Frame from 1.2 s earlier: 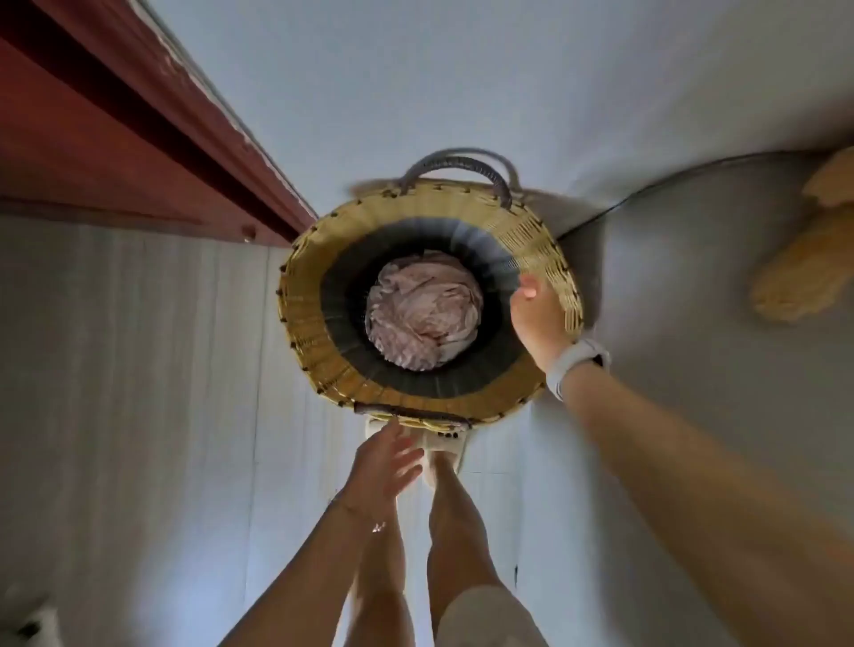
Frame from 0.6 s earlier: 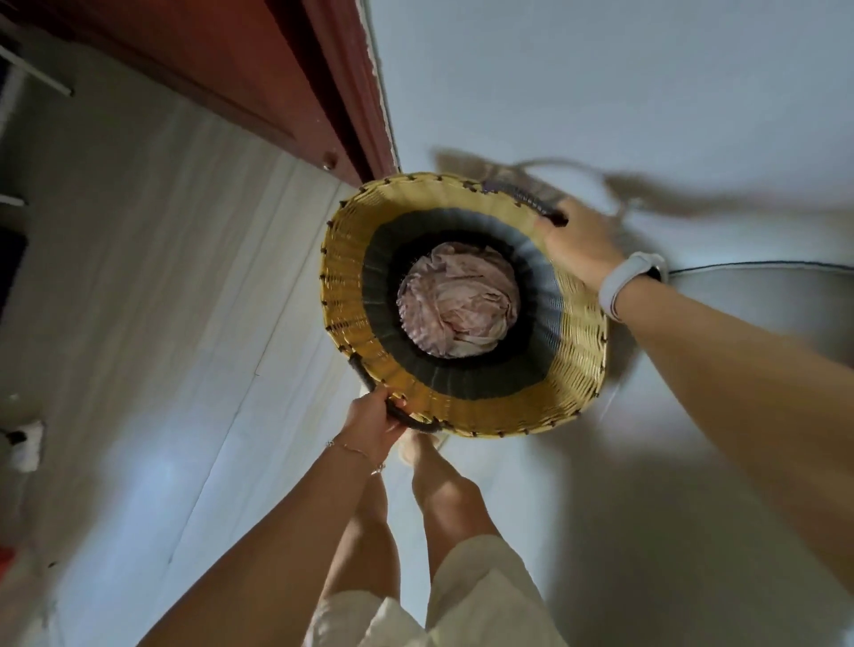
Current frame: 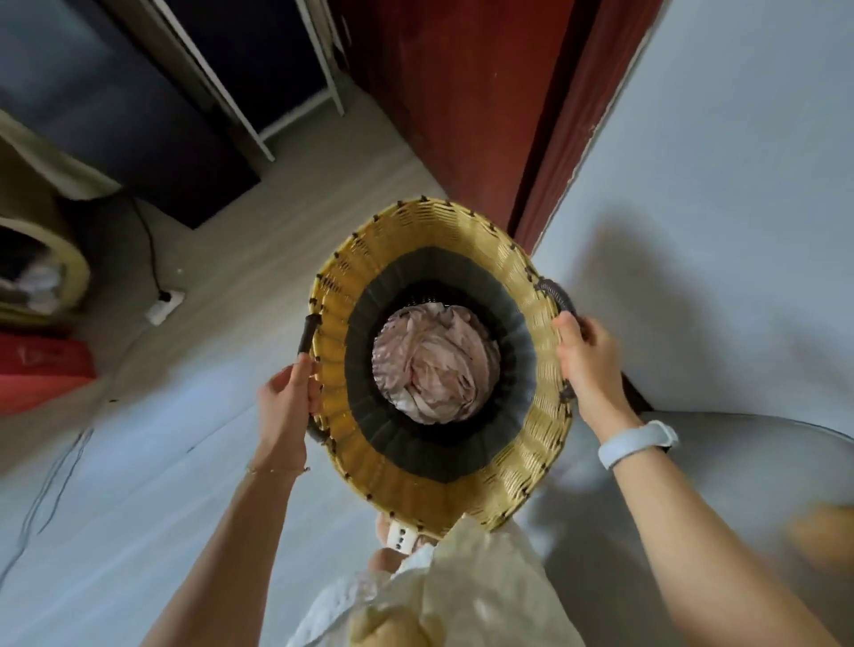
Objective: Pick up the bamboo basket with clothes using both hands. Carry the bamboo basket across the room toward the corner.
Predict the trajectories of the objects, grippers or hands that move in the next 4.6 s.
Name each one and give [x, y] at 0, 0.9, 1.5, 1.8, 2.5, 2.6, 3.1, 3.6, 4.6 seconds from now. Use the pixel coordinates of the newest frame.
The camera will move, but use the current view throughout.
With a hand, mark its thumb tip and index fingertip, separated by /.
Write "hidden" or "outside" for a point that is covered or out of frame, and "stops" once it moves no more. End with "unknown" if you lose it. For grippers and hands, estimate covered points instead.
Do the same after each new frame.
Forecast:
woven bamboo basket with pink clothes: [439, 365] outside outside outside outside outside outside outside hidden
left hand: [308, 352]/[326, 375] outside outside outside outside outside outside outside unknown
right hand: [560, 313]/[558, 330] [10, 558]/[49, 570] outside outside outside outside outside unknown

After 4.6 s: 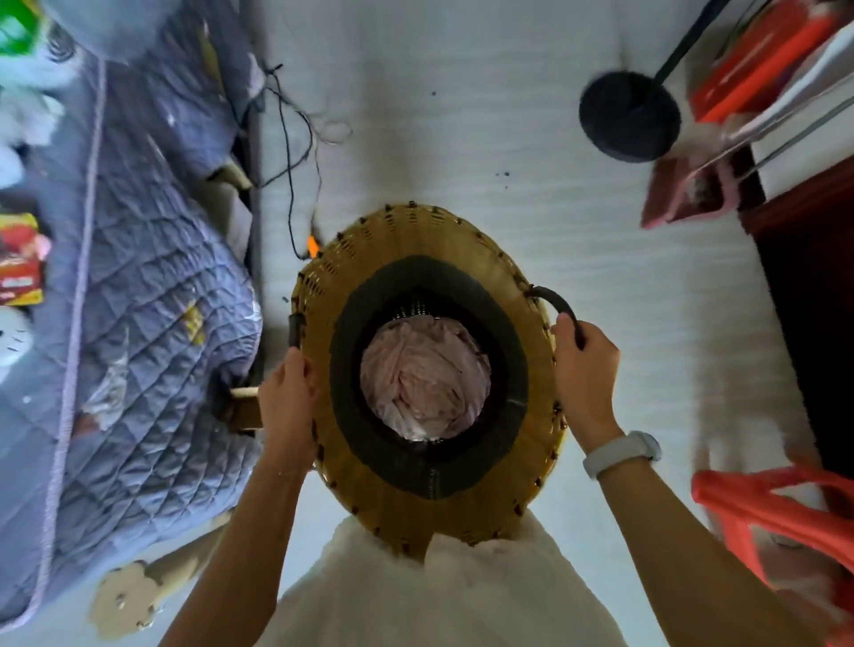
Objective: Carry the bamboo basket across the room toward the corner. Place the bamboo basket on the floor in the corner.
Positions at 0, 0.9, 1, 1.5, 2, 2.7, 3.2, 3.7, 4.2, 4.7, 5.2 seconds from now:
woven bamboo basket with pink clothes: [427, 378] outside outside outside outside outside outside outside outside outside outside
left hand: [300, 348]/[308, 369] outside outside outside outside outside outside outside outside outside outside
right hand: [562, 307]/[553, 340] outside outside outside outside outside outside outside outside outside outside

